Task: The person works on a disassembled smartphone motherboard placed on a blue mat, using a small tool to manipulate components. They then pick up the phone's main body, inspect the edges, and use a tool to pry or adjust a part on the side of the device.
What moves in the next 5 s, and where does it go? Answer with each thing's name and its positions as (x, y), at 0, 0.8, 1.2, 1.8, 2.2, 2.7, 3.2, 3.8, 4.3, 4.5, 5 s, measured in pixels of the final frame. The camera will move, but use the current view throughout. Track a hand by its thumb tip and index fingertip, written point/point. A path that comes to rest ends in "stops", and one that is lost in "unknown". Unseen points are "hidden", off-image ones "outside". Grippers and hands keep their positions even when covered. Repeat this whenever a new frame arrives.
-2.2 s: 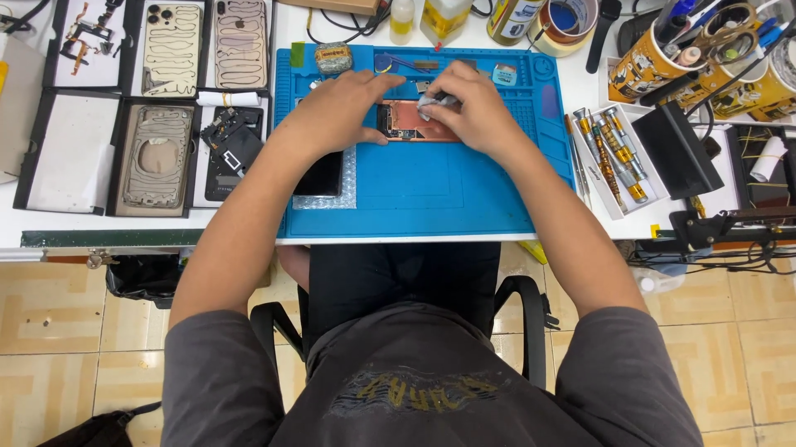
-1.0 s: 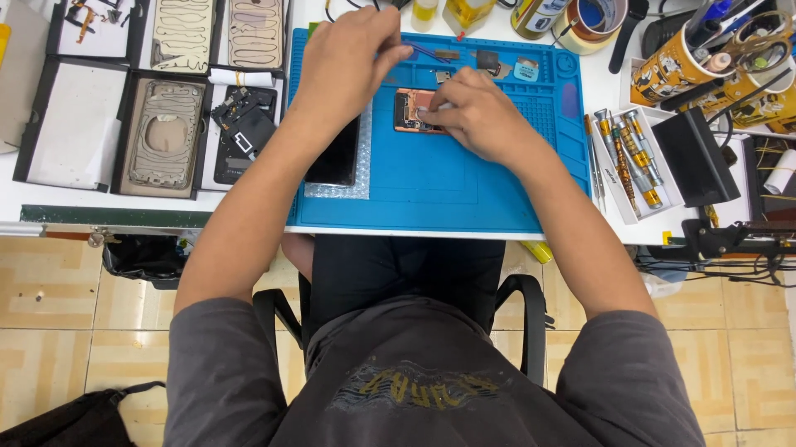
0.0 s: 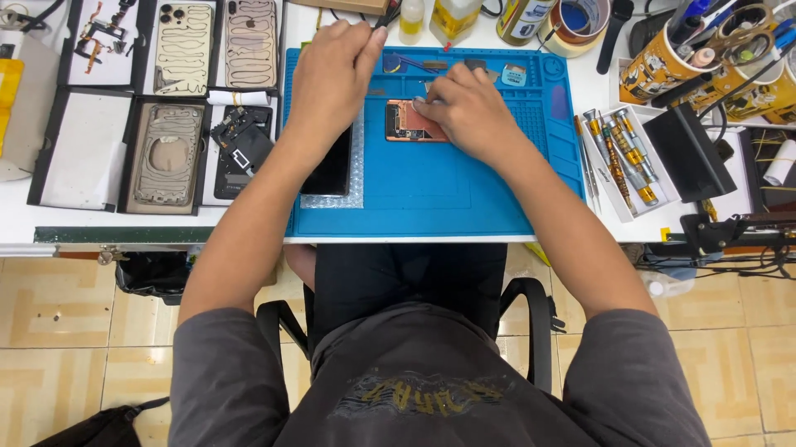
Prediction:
crumpled grey-white cleaning wipe: (423, 102) (419, 119) (418, 114) (414, 124) (431, 109) (413, 113) (412, 105) (406, 122) (465, 106) (442, 111) (422, 118)
left hand: (381, 37)/(364, 55) (379, 76)/(382, 78) (373, 78)/(377, 77) (376, 73)/(376, 75) (373, 71)/(375, 71) (386, 58)/(374, 65) (383, 50)/(364, 74) (395, 131)/(389, 89) (394, 145)/(393, 99) stops
right hand: (423, 111)/(417, 101) (427, 130)/(413, 116) (424, 124)/(413, 112) (427, 132)/(411, 120) (441, 114)/(427, 105) (418, 125)/(411, 109) (417, 116)/(406, 98) (420, 125)/(400, 121) (471, 102)/(470, 99) (442, 115)/(440, 107) (422, 122)/(425, 119)

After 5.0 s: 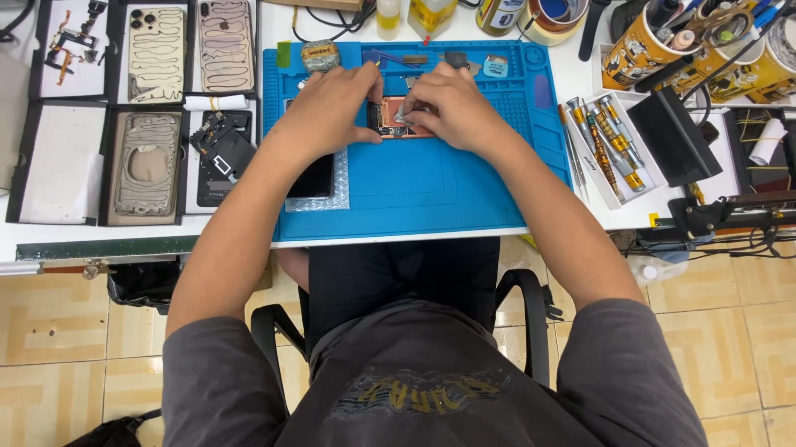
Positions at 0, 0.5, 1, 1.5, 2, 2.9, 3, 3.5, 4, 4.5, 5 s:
crumpled grey-white cleaning wipe: (404, 115) (417, 107) (420, 114) (408, 115) (421, 106) (408, 113) (414, 114) (430, 112) (418, 115) (418, 124) (420, 118)
right hand: (404, 120)/(408, 116) (419, 108)/(423, 106) (422, 119)/(427, 117) (411, 117)/(414, 114) (422, 106)/(428, 106) (408, 113)/(409, 110) (416, 113)/(419, 111) (426, 111)/(426, 98) (413, 106)/(412, 103) (412, 119)/(414, 115) (415, 110)/(418, 105)

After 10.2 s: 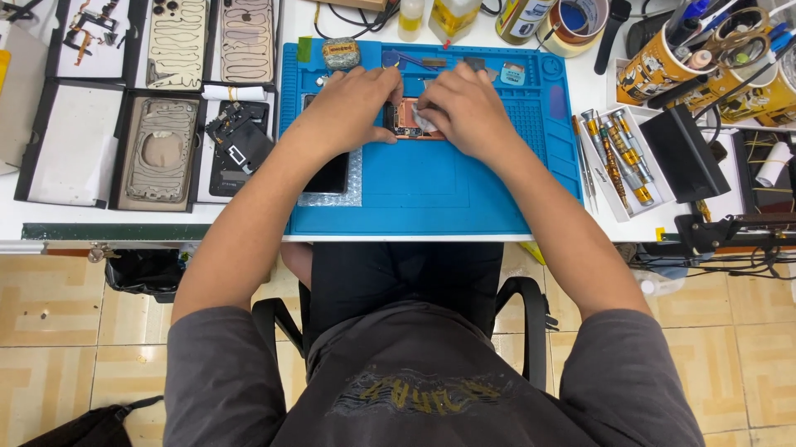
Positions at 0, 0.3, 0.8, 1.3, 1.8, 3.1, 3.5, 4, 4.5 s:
crumpled grey-white cleaning wipe: (424, 122) (423, 119) (419, 120) (476, 81) (465, 114) stops
smartphone body with black screen and exposed internals: (326, 151) (326, 151) (326, 151) (326, 151) (336, 144) (397, 140) (375, 146) (387, 155) (391, 154)
left hand: (392, 144)/(393, 105) (392, 143)/(392, 104) (395, 144)/(394, 107) (306, 113)/(304, 144) (364, 152)/(322, 130) (378, 151)/(417, 125) (352, 155)/(391, 125) (358, 162)/(399, 136) (364, 162)/(383, 134)
right hand: (421, 111)/(424, 108) (419, 109)/(424, 106) (419, 113)/(424, 110) (489, 74)/(495, 70) (502, 75)/(494, 73) (543, 43)/(533, 43) (521, 56)/(515, 51) (438, 134)/(449, 132) (405, 138)/(416, 147)

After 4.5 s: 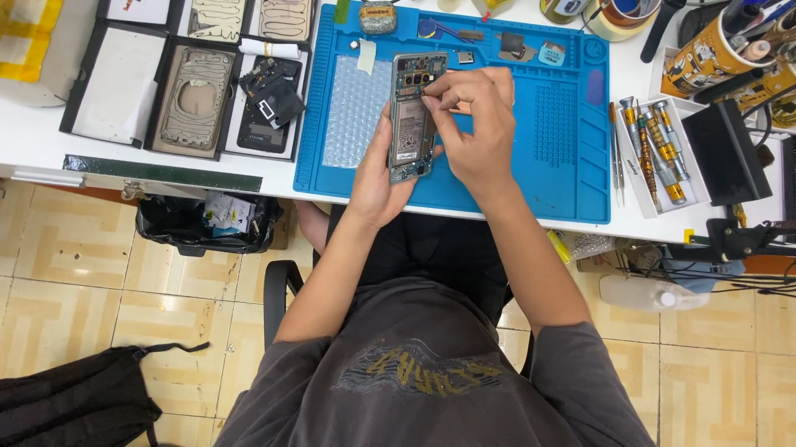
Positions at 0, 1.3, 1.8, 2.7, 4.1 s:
left hand: (387, 119)/(409, 93) (394, 116)/(420, 94) (389, 116)/(419, 100) (397, 117)/(432, 104) (392, 131)/(384, 86)
right hand: (431, 94)/(440, 103) (451, 91)/(452, 106) (441, 150)/(447, 145) (440, 154)/(440, 160) (394, 162)/(429, 111)

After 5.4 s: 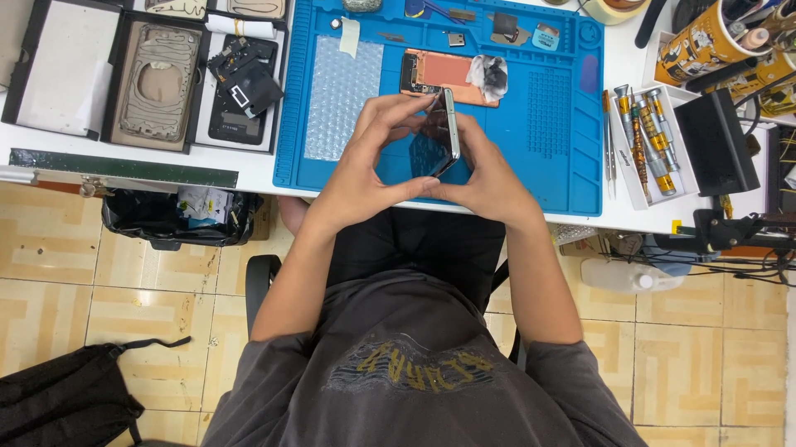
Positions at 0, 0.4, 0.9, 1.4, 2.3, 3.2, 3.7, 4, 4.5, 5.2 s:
smartphone body with black screen and exposed internals: (437, 134) (433, 120) (437, 110) (429, 118) (418, 121) (410, 122) stops
left hand: (442, 181)/(430, 97) (439, 169)/(426, 97) (426, 154)/(428, 119) (418, 151)/(419, 121) (407, 150)/(403, 117) (397, 145)/(402, 114) (400, 144)/(405, 113) (396, 143)/(403, 115) (403, 144)/(406, 116) (404, 141)/(410, 107)
right hand: (419, 191)/(433, 112) (410, 192)/(427, 106) (407, 184)/(432, 102) (406, 184)/(431, 100) (403, 186)/(426, 102) (400, 187)/(421, 98) (401, 189)/(420, 99) (399, 188)/(419, 99) stops

